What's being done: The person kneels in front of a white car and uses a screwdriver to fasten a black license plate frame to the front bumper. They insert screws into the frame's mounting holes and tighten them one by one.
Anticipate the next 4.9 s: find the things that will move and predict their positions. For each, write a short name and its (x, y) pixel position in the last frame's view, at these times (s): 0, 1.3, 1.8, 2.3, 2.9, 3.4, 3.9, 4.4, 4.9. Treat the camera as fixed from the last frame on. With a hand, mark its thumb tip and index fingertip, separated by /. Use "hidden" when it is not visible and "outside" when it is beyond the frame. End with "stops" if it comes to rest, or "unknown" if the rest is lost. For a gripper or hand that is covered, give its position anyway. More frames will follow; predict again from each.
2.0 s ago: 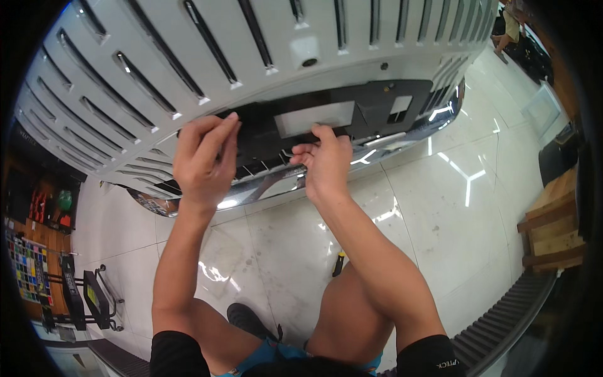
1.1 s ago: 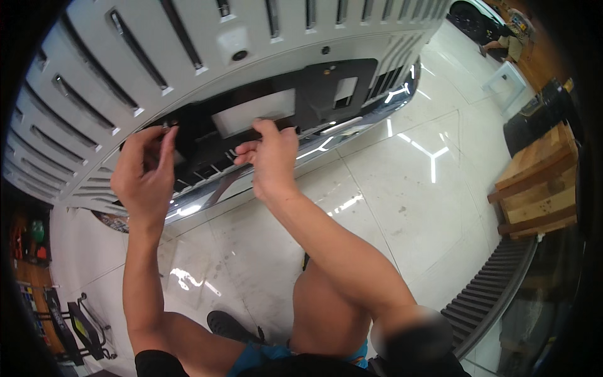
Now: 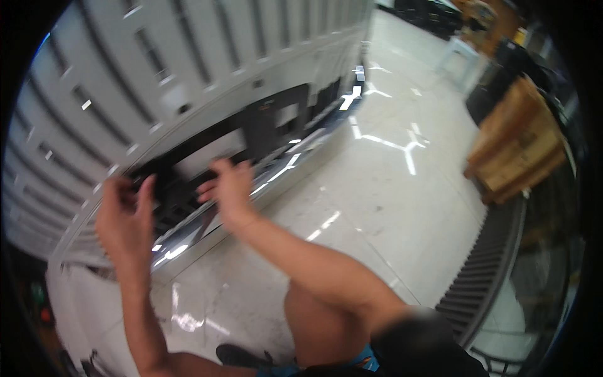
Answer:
black license plate frame: (213, 156) (223, 147) (228, 137) (241, 126) (260, 117) (234, 138) (205, 151) stops
small silver screw: hidden hidden hidden hidden hidden (123, 299) (255, 141) (260, 130) (255, 118)
left hand: (144, 177)/(130, 187) (144, 175)/(137, 184) (153, 209)/(147, 209) (153, 317)/(153, 316) (159, 303)/(158, 304) (126, 303)/(125, 301) (248, 155)/(247, 140) (252, 137)/(254, 126) (255, 131)/(255, 121)
right hand: (214, 160)/(221, 163) (221, 155)/(228, 159) (227, 148)/(227, 147) (245, 137)/(243, 136) (264, 130)/(257, 127) (240, 145)/(239, 150) (216, 156)/(222, 147) (239, 153)/(245, 162) (257, 123)/(256, 118)

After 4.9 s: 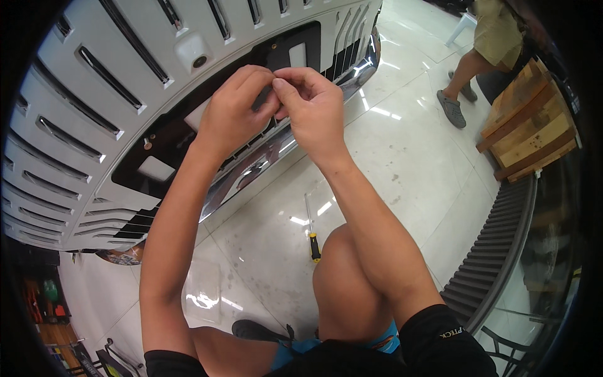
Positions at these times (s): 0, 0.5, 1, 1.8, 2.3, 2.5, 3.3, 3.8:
small silver screw: (274, 75) (289, 45) (282, 42) (285, 40) (286, 39) stops
right hand: (277, 79)/(275, 76) (292, 47)/(295, 41) (286, 42)/(289, 36) (290, 34)/(289, 39) (292, 29)/(290, 47) (293, 28)/(291, 55) (302, 31)/(284, 51) (300, 27)/(295, 38)

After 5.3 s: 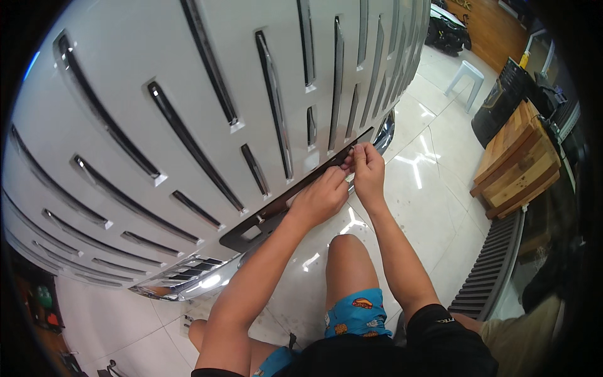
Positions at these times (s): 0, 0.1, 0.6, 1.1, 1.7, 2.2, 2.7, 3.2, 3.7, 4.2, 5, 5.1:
yellow and black screwdriver: (335, 279) (335, 279) (335, 279) (335, 279) (335, 279) (335, 279) (335, 279) (331, 273) (407, 221) (403, 227) (405, 209) (415, 202)
left hand: (343, 190)/(341, 187) (343, 191)/(341, 188) (343, 192)/(341, 189) (342, 192)/(340, 188) (344, 190)/(340, 188) (334, 270)/(331, 265) (295, 290)/(296, 288) (327, 286)/(320, 278) (401, 216)/(395, 207) (361, 166)/(360, 165) (354, 160)/(354, 159) (383, 189)/(387, 184)
right hand: (357, 145)/(350, 152) (356, 146)/(350, 155) (360, 140)/(349, 164) (349, 145)/(349, 167) (355, 141)/(356, 152) (373, 120)/(367, 130) (365, 227)/(365, 229) (339, 287)/(342, 288) (409, 244)/(408, 236) (408, 265)/(407, 251) (424, 238)/(414, 240) (428, 224)/(427, 237)

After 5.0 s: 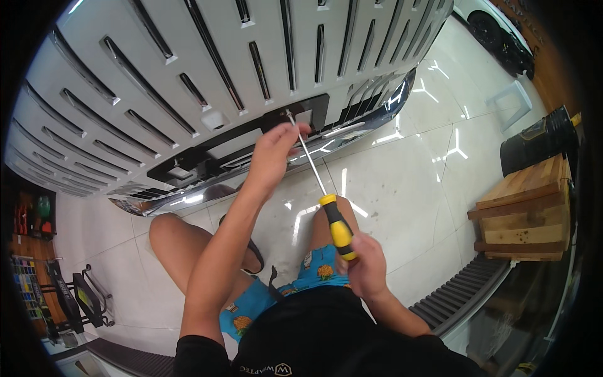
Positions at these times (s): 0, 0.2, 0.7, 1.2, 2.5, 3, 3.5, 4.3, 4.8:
yellow and black screwdriver: (328, 200) (335, 197) (332, 193) (329, 197) (314, 200) (324, 195) stops
left hand: (297, 126)/(306, 125) (312, 168)/(331, 163) (328, 199)/(342, 184) (332, 209)/(340, 174) (317, 203)/(342, 188) (326, 197)/(339, 182) (329, 193)/(336, 183) (326, 203)/(340, 187) (331, 200)/(333, 191)
right hand: (344, 243)/(336, 238) (361, 229)/(343, 243) (370, 229)/(345, 229) (373, 227)/(340, 229) (351, 235)/(332, 231) (360, 233)/(336, 224) (337, 247)/(347, 225) (360, 231)/(335, 229) (348, 235)/(335, 220)

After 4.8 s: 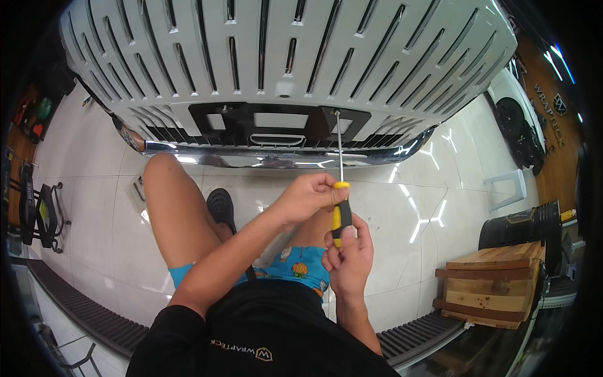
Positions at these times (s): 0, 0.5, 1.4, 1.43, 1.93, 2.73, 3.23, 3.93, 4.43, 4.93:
left hand: (344, 196)/(346, 192) (346, 199)/(353, 199) (349, 199)/(359, 191) (350, 200)/(357, 192) (347, 194)/(353, 190) (345, 192)/(362, 183) (345, 192)/(350, 177) (354, 199)/(353, 187) (348, 182)/(355, 185) (354, 183)/(365, 186)
right hand: (353, 228)/(343, 214) (336, 231)/(350, 220) (350, 223)/(330, 226) (353, 222)/(327, 228) (363, 217)/(336, 221) (360, 216)/(336, 211) (356, 225)/(333, 217) (342, 222)/(345, 222) (355, 219)/(332, 215) (371, 218)/(354, 213)

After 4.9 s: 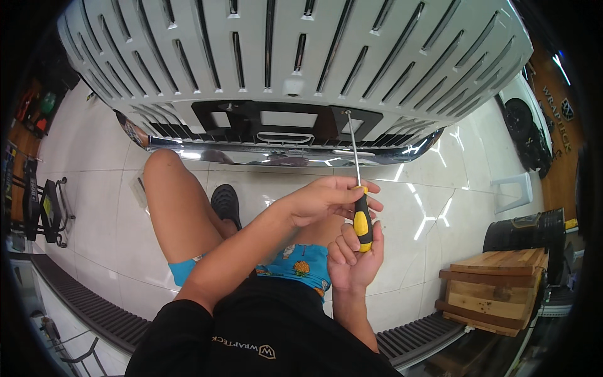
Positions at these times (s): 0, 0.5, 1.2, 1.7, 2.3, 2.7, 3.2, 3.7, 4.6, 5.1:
yellow and black screwdriver: (360, 190) (357, 188) (360, 190) (359, 189) (360, 190) (362, 189) (365, 188) (365, 189) (355, 206) (247, 202)
left hand: (364, 188)/(374, 191) (367, 194)/(365, 194) (370, 187)/(363, 185) (367, 195)/(365, 196) (362, 192)/(365, 189) (364, 186)/(367, 183) (362, 192)/(371, 190) (369, 189)/(374, 190) (349, 162)/(360, 172) (242, 123)/(260, 129)
right hand: (379, 223)/(362, 218) (360, 221)/(363, 216) (365, 218)/(350, 220) (353, 229)/(362, 223) (378, 223)/(362, 218) (377, 214)/(359, 216) (378, 210)/(367, 210) (364, 212)/(373, 211) (346, 227)/(361, 223) (237, 232)/(253, 211)

